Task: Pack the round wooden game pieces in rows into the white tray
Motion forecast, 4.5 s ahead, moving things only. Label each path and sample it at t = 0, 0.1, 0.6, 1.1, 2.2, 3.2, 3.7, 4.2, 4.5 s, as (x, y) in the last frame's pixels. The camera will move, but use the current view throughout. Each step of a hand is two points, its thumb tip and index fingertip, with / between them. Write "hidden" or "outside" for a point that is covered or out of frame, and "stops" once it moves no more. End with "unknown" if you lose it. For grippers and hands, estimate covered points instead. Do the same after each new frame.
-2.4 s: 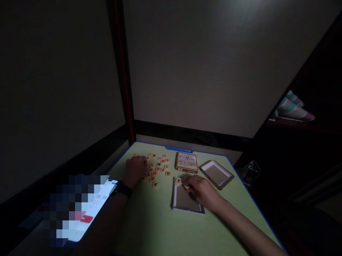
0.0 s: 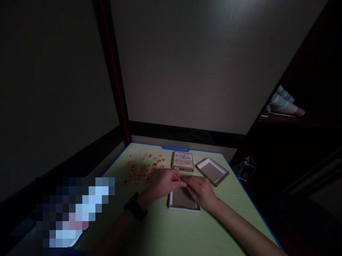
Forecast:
left hand: (184, 183)/(180, 182) (181, 184)/(179, 177) (173, 182)/(177, 182) (172, 183)/(176, 181) (172, 185)/(177, 181) (127, 176)/(125, 180) (131, 166)/(134, 168) (135, 167)/(138, 168) (136, 164)/(139, 165)
right hand: (184, 184)/(178, 181) (183, 183)/(179, 182) (181, 185)/(176, 182) (181, 184)/(178, 182) (182, 185)/(181, 182) (182, 180)/(185, 181) (184, 178)/(187, 181) stops

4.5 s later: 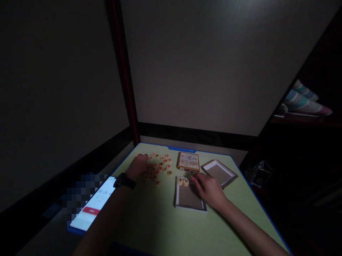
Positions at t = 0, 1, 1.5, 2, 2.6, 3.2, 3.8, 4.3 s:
round wooden game piece: hidden hidden (178, 170) (188, 182) (186, 193) (181, 191) (180, 189) (181, 187)
left hand: (144, 162)/(146, 163) (170, 174)/(171, 175) (176, 173)/(179, 169) (189, 185)/(188, 186) (180, 179)/(179, 176) (181, 173)/(178, 174) (182, 173)/(177, 175) (179, 173)/(177, 170)
right hand: (192, 178)/(193, 182) (193, 179)/(193, 183) (194, 175)/(191, 175) (190, 180)/(191, 175) (190, 198)/(185, 200) (184, 196)/(178, 194) (186, 193)/(182, 190) (186, 188)/(183, 186)

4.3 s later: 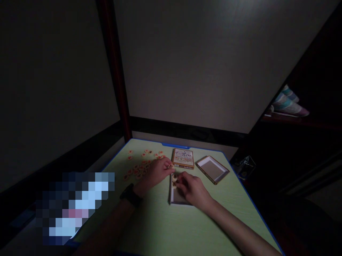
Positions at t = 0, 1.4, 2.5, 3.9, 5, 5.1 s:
left hand: (173, 170)/(172, 167) (173, 194)/(174, 184) (172, 192)/(175, 182) (150, 183)/(151, 181) (132, 161)/(136, 161) (134, 159)/(137, 159)
right hand: (180, 185)/(178, 183) (180, 190)/(177, 187) (181, 190)/(177, 188) (191, 177)/(189, 173) (161, 161)/(156, 162) (157, 161)/(154, 162)

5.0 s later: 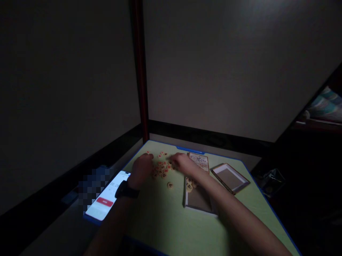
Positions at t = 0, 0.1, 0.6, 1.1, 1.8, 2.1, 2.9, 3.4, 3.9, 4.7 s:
round wooden game piece: hidden hidden hidden hidden hidden (192, 173) (195, 186) (197, 193) (194, 193) (195, 191)
left hand: (149, 161)/(152, 161) (151, 159)/(154, 159) (156, 161)/(158, 161) (156, 161)/(158, 161) (174, 157)/(176, 160) (195, 173)/(194, 173) (198, 187)/(198, 188) (192, 167)/(190, 167) (190, 171)/(190, 173) (193, 176)/(195, 173)
right hand: (176, 163)/(171, 164) (172, 163)/(169, 163) (170, 165)/(168, 164) (167, 155)/(166, 154) (172, 161)/(170, 157) (192, 175)/(186, 169) (200, 188)/(198, 184) (202, 197)/(200, 192) (199, 198)/(196, 194) (198, 190)/(199, 189)

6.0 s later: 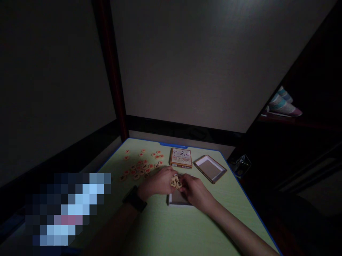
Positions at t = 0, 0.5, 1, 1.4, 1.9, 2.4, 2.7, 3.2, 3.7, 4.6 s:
right hand: (184, 190)/(181, 186) (185, 191)/(181, 184) (188, 188)/(190, 187) (185, 181)/(189, 182) (168, 166)/(164, 166) (159, 167)/(154, 166) (159, 167)/(153, 166) (160, 170)/(153, 167) (170, 165)/(164, 166) (162, 170)/(157, 168)

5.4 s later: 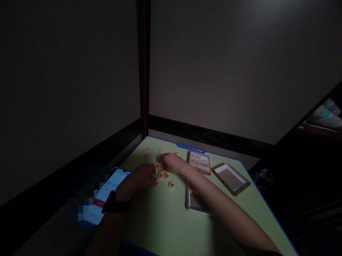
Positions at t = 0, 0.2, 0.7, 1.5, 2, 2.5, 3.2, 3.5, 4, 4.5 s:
round wooden game piece: hidden hidden hidden (180, 165) (198, 169) (195, 173) (199, 187) (195, 197) (190, 197) (188, 195)
left hand: (154, 182)/(154, 178) (155, 180)/(154, 177) (153, 167)/(147, 156) (181, 161)/(183, 162) (197, 165)/(196, 167) (198, 168)/(199, 173) (198, 175)/(196, 176) (195, 172)/(192, 174) stops
right hand: (165, 165)/(162, 167) (165, 166)/(162, 167) (165, 167)/(160, 166) (180, 170)/(176, 162) (200, 172)/(196, 165) (191, 178)/(195, 175) (197, 190)/(195, 185) (195, 200)/(193, 202) (193, 203)/(188, 201) (190, 199)/(189, 200)

